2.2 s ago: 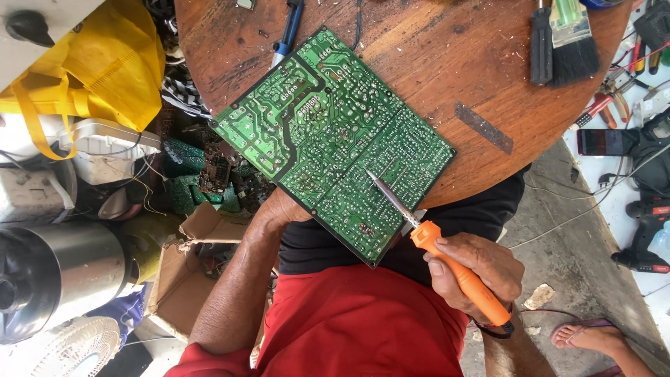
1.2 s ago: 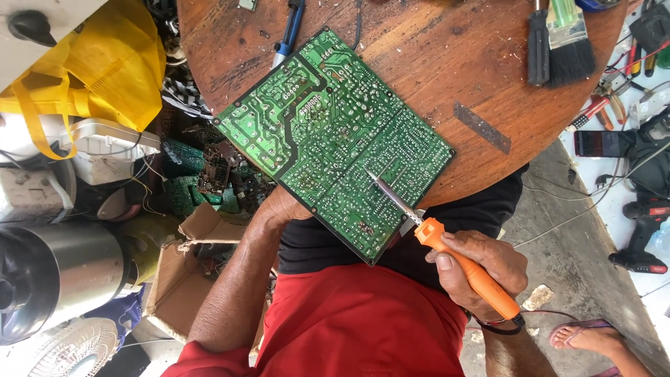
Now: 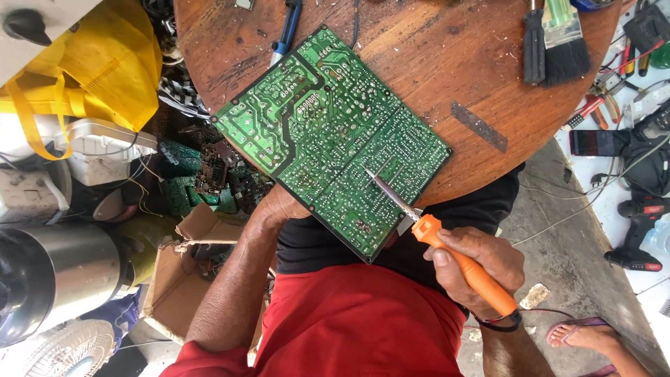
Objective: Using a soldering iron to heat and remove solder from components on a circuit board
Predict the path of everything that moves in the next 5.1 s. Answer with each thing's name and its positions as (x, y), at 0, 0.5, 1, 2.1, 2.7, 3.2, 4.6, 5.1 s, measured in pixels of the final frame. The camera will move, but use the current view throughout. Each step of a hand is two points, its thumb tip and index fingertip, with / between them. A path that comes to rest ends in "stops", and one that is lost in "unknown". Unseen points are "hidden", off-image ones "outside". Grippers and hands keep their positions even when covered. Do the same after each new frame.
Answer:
orange-handled soldering iron: (440, 243) (439, 249) (442, 246) (449, 226) (450, 240) (445, 244) (439, 248) (450, 230)
right hand: (438, 248)/(443, 239) (433, 256)/(439, 242) (439, 252)/(443, 240) (448, 236)/(449, 222) (455, 248)/(456, 234) (447, 252)/(449, 239) (438, 259)/(442, 249) (459, 242)/(455, 227)

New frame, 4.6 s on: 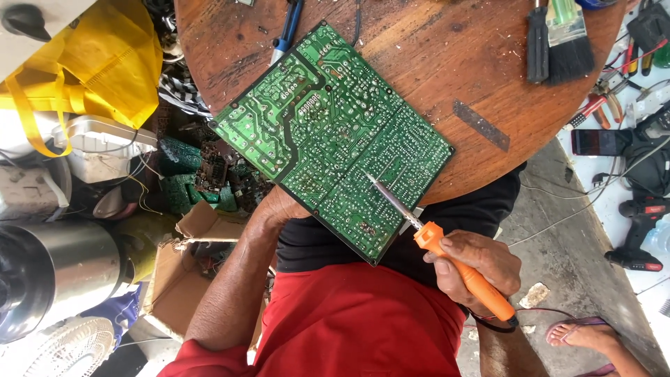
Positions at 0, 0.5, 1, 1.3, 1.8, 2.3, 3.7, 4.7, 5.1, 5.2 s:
orange-handled soldering iron: (441, 247) (451, 229) (452, 219) (453, 215) (450, 230) (440, 246) (443, 255) (429, 253) stops
right hand: (440, 258)/(443, 248) (461, 242)/(456, 227) (464, 229)/(460, 215) (468, 228)/(462, 212) (457, 241)/(458, 226) (436, 256)/(441, 243) (436, 262)/(444, 252) (427, 264)/(431, 250) (421, 262)/(429, 250) (422, 261)/(429, 250)

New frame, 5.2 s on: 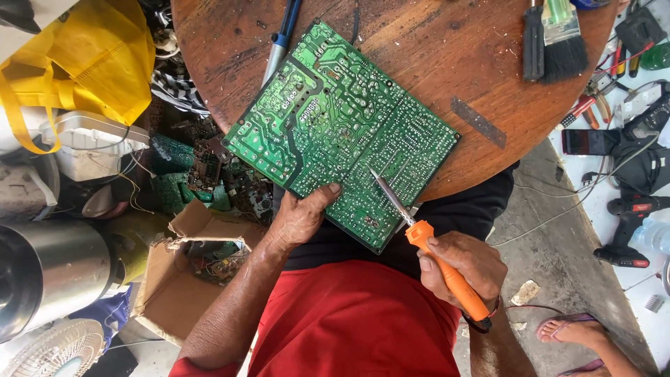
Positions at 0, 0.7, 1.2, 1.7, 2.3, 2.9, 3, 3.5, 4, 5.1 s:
left hand: (337, 188)/(330, 198) (342, 181)/(311, 153) (341, 182)/(332, 162) (336, 180)/(329, 160) (337, 179)/(329, 161) (337, 179)/(332, 163) (336, 180)/(332, 165) (336, 178)/(328, 157) (336, 178)/(324, 153) (335, 180)/(321, 156)

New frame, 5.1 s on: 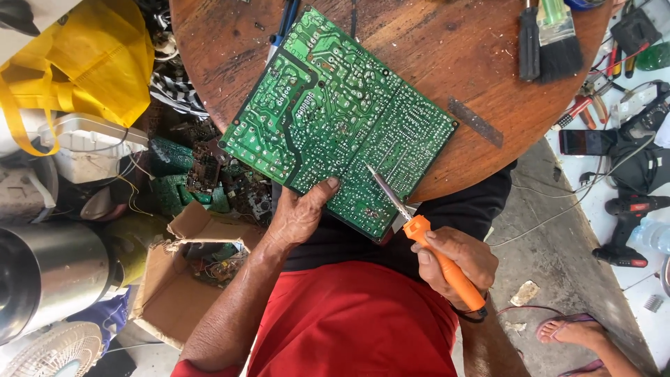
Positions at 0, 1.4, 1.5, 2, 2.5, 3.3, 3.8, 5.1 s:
orange-handled soldering iron: (426, 239) (426, 237) (427, 235) (434, 234) (438, 232) (430, 229) (429, 229) (442, 221)
left hand: (335, 181)/(320, 157) (344, 173)/(331, 160) (337, 177)/(322, 154) (335, 181)/(329, 166) (334, 182)/(330, 173) (332, 180)/(326, 162) (341, 167)/(330, 162) (339, 175)/(332, 158)
right hand: (423, 250)/(430, 239) (419, 248)/(427, 236) (425, 244)/(431, 232) (431, 237)/(434, 227) (437, 240)/(443, 226) (429, 241)/(436, 229) (424, 240)/(430, 226) (431, 245)/(437, 228)

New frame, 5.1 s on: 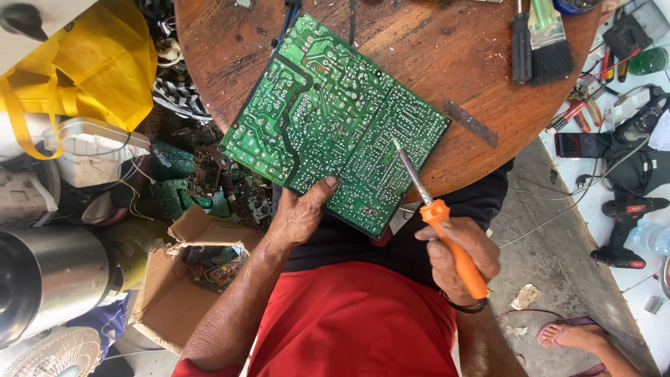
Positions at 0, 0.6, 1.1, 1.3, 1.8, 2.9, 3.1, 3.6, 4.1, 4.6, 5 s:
green circuit board: (334, 127) (341, 139) (347, 142) (346, 140) (370, 130) (415, 79) (411, 82) (394, 83) (345, 145) (348, 143) (346, 126)
orange-handled soldering iron: (439, 219) (422, 219) (415, 208) (414, 208) (531, 165) (531, 130) (525, 142) (478, 192) (384, 243) (438, 236) (450, 258)
left hand: (338, 176)/(331, 159) (334, 180)/(324, 163) (340, 186)/(330, 175) (341, 189)/(331, 179) (359, 192)/(371, 146) (400, 141)/(384, 114) (400, 140)/(384, 114) (394, 143)/(383, 123) (304, 177)/(337, 152) (344, 187)/(322, 178) (340, 193)/(332, 181)
right hand: (429, 243)/(434, 226) (385, 249)/(409, 236) (384, 237)/(405, 227) (382, 237)/(403, 226) (480, 208)/(533, 195) (494, 159)/(533, 156) (484, 172)/(524, 170) (442, 214)/(478, 225) (362, 254)/(379, 272) (426, 279)/(436, 258) (446, 295)/(452, 282)

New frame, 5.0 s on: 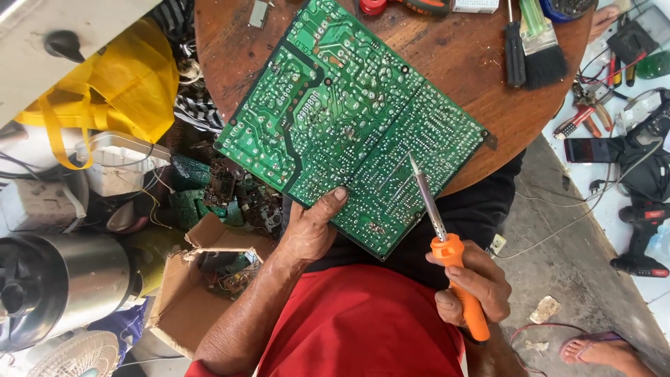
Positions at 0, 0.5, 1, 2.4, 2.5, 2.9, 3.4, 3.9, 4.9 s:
green circuit board: (349, 128) (350, 122) (364, 126) (343, 117) (342, 117) (340, 104) (366, 55) (359, 33) (358, 18)
orange-handled soldering iron: (448, 249) (443, 263) (441, 268) (433, 262) (432, 262) (430, 247) (431, 196) (437, 151) (420, 152)
left hand: (343, 191)/(336, 180) (340, 198)/(330, 174) (337, 189)/(330, 178) (329, 210)/(335, 187) (326, 211)/(334, 188) (336, 174)/(332, 148) (365, 102)/(361, 89) (358, 88)/(349, 70) (352, 85)/(343, 58)
right hand: (445, 285)/(451, 271) (438, 296)/(450, 284) (439, 302)/(448, 287) (433, 288)/(440, 270) (433, 286)/(440, 269) (428, 272)/(434, 255) (418, 212)/(431, 198) (423, 164)/(432, 155) (410, 162)/(419, 149)

